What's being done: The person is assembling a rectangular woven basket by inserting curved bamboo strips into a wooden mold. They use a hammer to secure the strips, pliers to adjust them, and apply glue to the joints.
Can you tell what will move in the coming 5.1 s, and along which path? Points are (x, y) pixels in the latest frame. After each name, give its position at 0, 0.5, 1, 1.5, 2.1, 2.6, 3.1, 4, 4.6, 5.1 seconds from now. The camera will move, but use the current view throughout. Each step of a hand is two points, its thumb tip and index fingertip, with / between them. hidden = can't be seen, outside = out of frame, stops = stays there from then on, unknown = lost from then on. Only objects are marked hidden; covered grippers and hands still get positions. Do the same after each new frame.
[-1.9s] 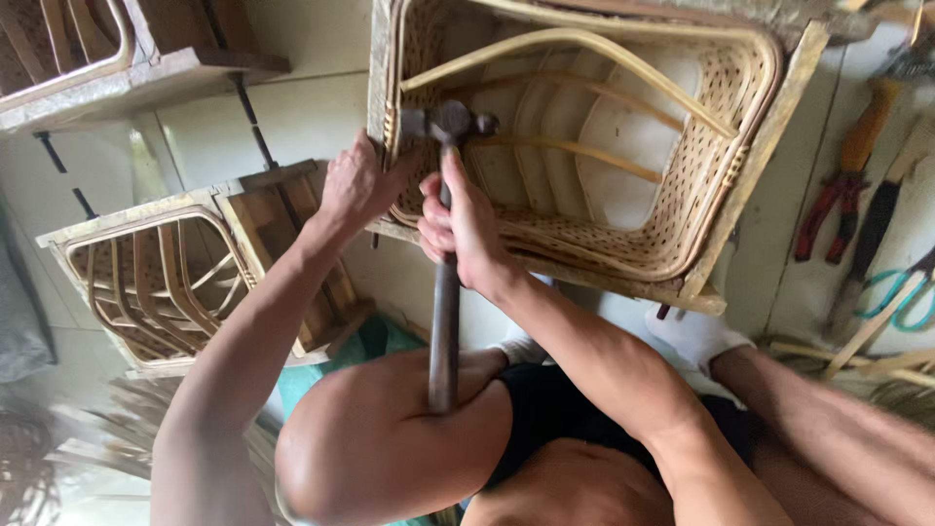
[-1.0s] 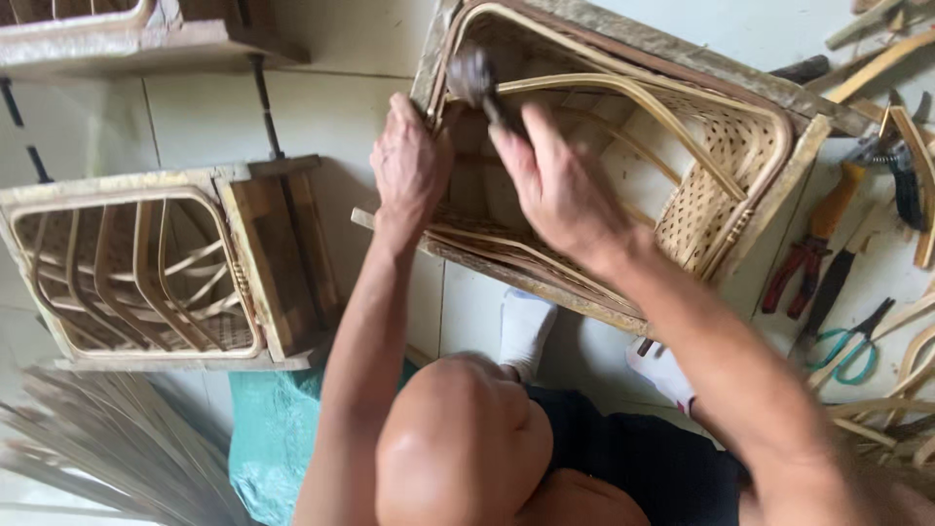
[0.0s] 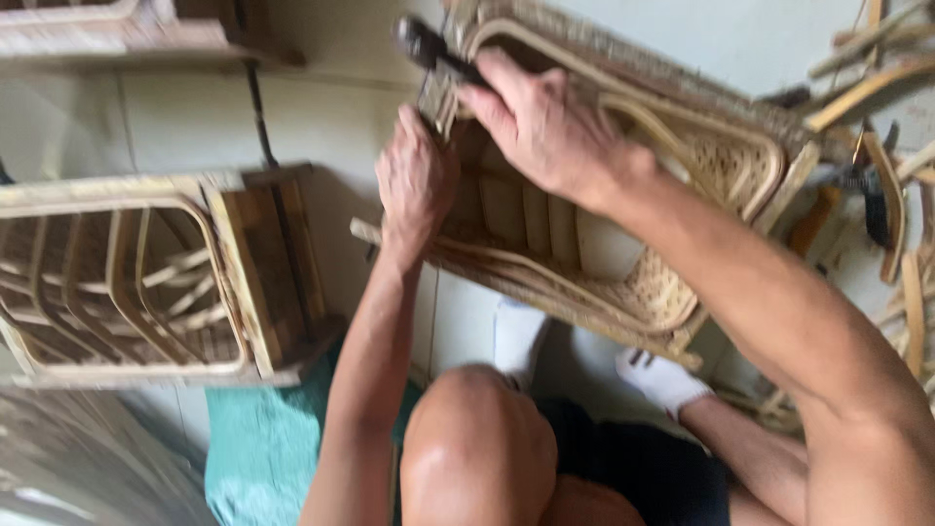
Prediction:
ball-peen hammer: (456, 67) (553, 14) (495, 37) (486, 151) (545, 244) (586, 243) (441, 255) (795, 331) (863, 297) (745, 315)
woven basket in wooden mold: (599, 183) (592, 193) (590, 191) (611, 181) (618, 190) (618, 193) (604, 200) (576, 199) (592, 189) (612, 207)
left hand: (450, 136)/(420, 123) (462, 127)/(425, 120) (465, 124)/(426, 121) (452, 156)/(420, 145) (467, 176)/(422, 156) (484, 189)/(428, 133) (448, 158)/(424, 155) (584, 339)/(610, 307) (606, 346)/(619, 306) (749, 181)/(788, 93)
right hand: (479, 91)/(485, 98) (553, 34)/(554, 52) (503, 48)/(516, 70) (498, 171)/(492, 147) (576, 193)/(528, 216) (595, 207)/(552, 238) (453, 273)/(470, 259) (772, 341)/(767, 333) (822, 306)/(813, 303) (726, 314)/(739, 304)

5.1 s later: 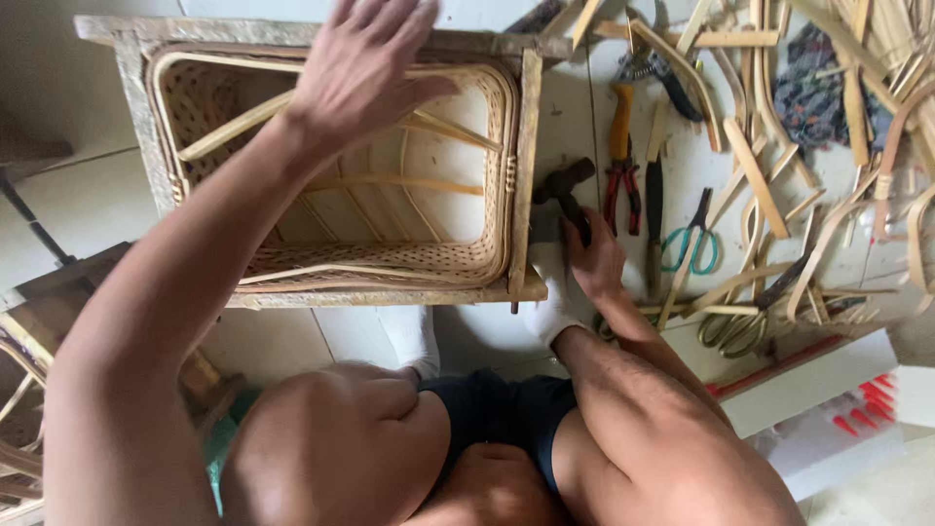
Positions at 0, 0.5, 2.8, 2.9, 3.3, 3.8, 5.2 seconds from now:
ball-peen hammer: (574, 216) (574, 216) (586, 253) stops
woven basket in wooden mold: (339, 168) (350, 157) (313, 144) (313, 144) (351, 175) stops
curved bamboo strip: hidden hidden hidden hidden (335, 158) (346, 166) (368, 155)
left hand: (458, 90)/outside (471, 72)/(425, 9) (371, 78)/outside (278, 108)/(227, 49) (223, 222)/(172, 210) (222, 225)/(175, 212) (209, 233)/(186, 195)

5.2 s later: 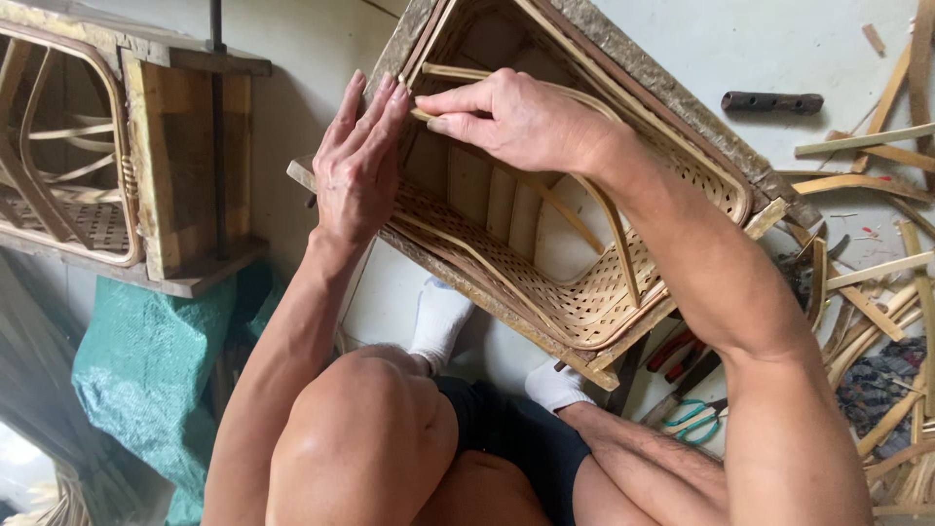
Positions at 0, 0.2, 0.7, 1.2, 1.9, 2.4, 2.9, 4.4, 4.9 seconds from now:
woven basket in wooden mold: (548, 183) (549, 183) (544, 193) (534, 159) (500, 149) (533, 175) (533, 180) (515, 172) (529, 174)
red-handled pliers: (678, 351) (678, 351) (678, 351) (678, 351) (678, 351) (704, 356) (709, 329) (472, 155) (549, 189)
curved bamboo strip: (573, 172) (574, 167) (556, 164) (548, 134) stops
left hand: (386, 133)/(406, 91) (386, 134)/(405, 94) (396, 131)/(349, 73) (384, 104)/(366, 103) (339, 158)/(321, 154) (368, 163)/(347, 151) (381, 161)/(319, 105) (392, 162)/(330, 98) (381, 160)/(333, 95)
right hand: (439, 124)/(422, 102) (441, 127)/(423, 107) (454, 141)/(464, 105) (845, 344)/(867, 320) (712, 341)/(716, 336) (668, 368)/(709, 362) (698, 377)/(687, 339) (516, 210)/(512, 193) (556, 255)/(563, 243)

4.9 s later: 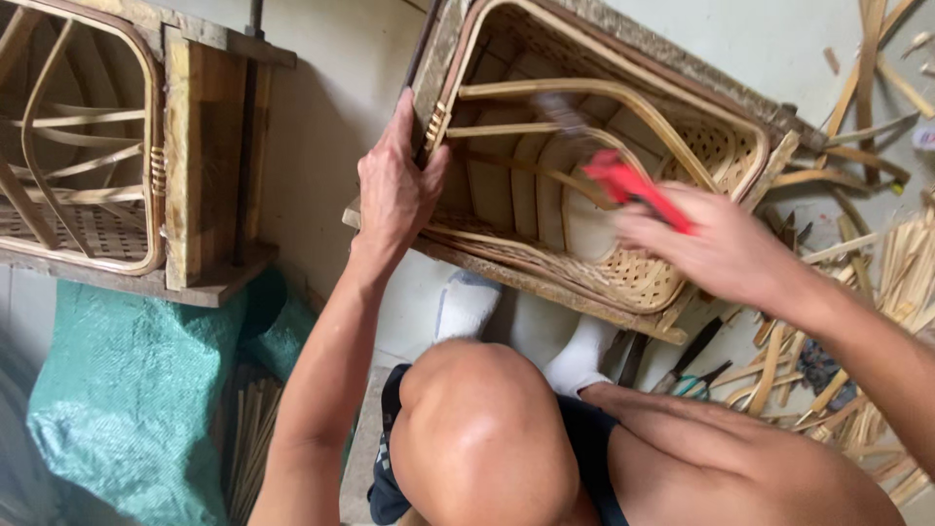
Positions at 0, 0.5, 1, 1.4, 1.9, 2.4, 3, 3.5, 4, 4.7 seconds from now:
woven basket in wooden mold: (584, 164) (594, 163) (567, 160) (580, 175) (573, 165) (597, 164) (593, 150) (589, 166) (566, 180) (595, 190)
red-handled pliers: (617, 172) (743, 337) (682, 300) (692, 303) (704, 312) stops
curved bamboo strip: hidden hidden hidden hidden hidden hidden hidden hidden (827, 126) (799, 273)
left hand: (443, 151)/(407, 87) (499, 202)/(501, 143) (523, 294)/(559, 240) (507, 272)/(526, 238) (508, 272)/(535, 236) (508, 288)/(528, 234) (522, 279)/(531, 243) (512, 286)/(533, 248) (515, 293)/(550, 231) (537, 279)/(551, 220)
right hand: (630, 229)/(624, 222) (723, 344)/(719, 345) (673, 333)/(678, 323) (667, 319)/(689, 315) (713, 302)/(726, 296) (540, 297)/(554, 244) (542, 290)/(546, 251) (586, 299)/(592, 258) (817, 141)/(820, 141) (799, 279)/(798, 264)

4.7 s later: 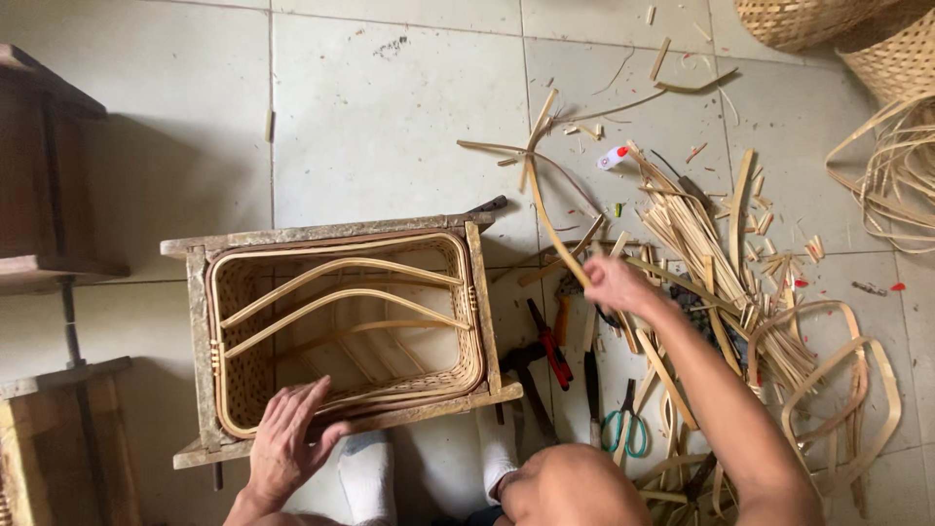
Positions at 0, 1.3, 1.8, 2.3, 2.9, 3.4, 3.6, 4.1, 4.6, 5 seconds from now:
woven basket in wooden mold: (345, 336) (348, 335) (354, 331) (361, 326) (359, 321) (370, 325) (355, 321) (344, 318) (334, 321) (329, 319)
curved bamboo strip: (587, 285) (336, 296) (349, 325) (347, 339) (370, 337) (357, 330) (344, 318) (357, 315) (347, 319) (339, 317)
left hand: (346, 424)/(320, 377) (221, 389)/(178, 373) (229, 386)/(186, 371) (228, 380)/(185, 368) (218, 392)/(210, 368) (230, 393)/(154, 368) (229, 378)/(168, 358) (440, 372)/(437, 358) (474, 348)/(465, 348) (477, 362)/(465, 350)
right hand: (589, 290)/(584, 279) (217, 306)/(200, 294) (225, 336)/(198, 325) (233, 360)/(211, 353) (235, 378)/(227, 374) (257, 367)/(255, 351) (333, 325)/(323, 311) (573, 377)/(575, 366) (545, 394)/(554, 385) (533, 403)/(541, 396)

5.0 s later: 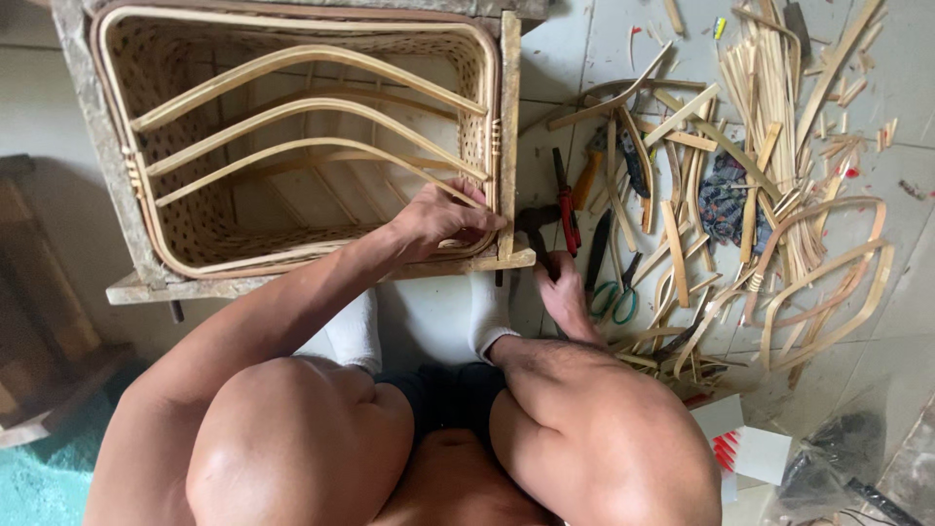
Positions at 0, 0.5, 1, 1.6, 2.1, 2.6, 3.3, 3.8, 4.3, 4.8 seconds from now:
ball-peen hammer: (544, 256) (577, 252) (547, 216) (576, 258) (554, 167) (552, 62) outside (608, 204) (576, 186) outside
woven basket in wooden mold: (307, 143) (301, 143) (305, 142) (316, 131) (312, 141) (327, 137) (329, 121) (348, 134) (331, 142) (344, 150)
curved bamboo strip: (321, 142) (317, 144) (320, 143) (343, 146) stops
left hand: (496, 219)/(481, 203) (495, 227)/(483, 205) (495, 224)/(484, 205) (472, 249)/(478, 233) (431, 65)/outside (452, 50)/outside (439, 21)/outside (452, 45)/outside (383, 33)/outside (233, 219)/(67, 150)
right hand: (539, 264)/(548, 258) (580, 269)/(577, 254) (557, 240)/(548, 237) (565, 270)/(562, 264) (558, 192)/(552, 199) (558, 96)/(553, 112) (531, 21)/(544, 53) (619, 217)/(604, 202) (605, 182)/(586, 171) (68, 54)/(18, 7)

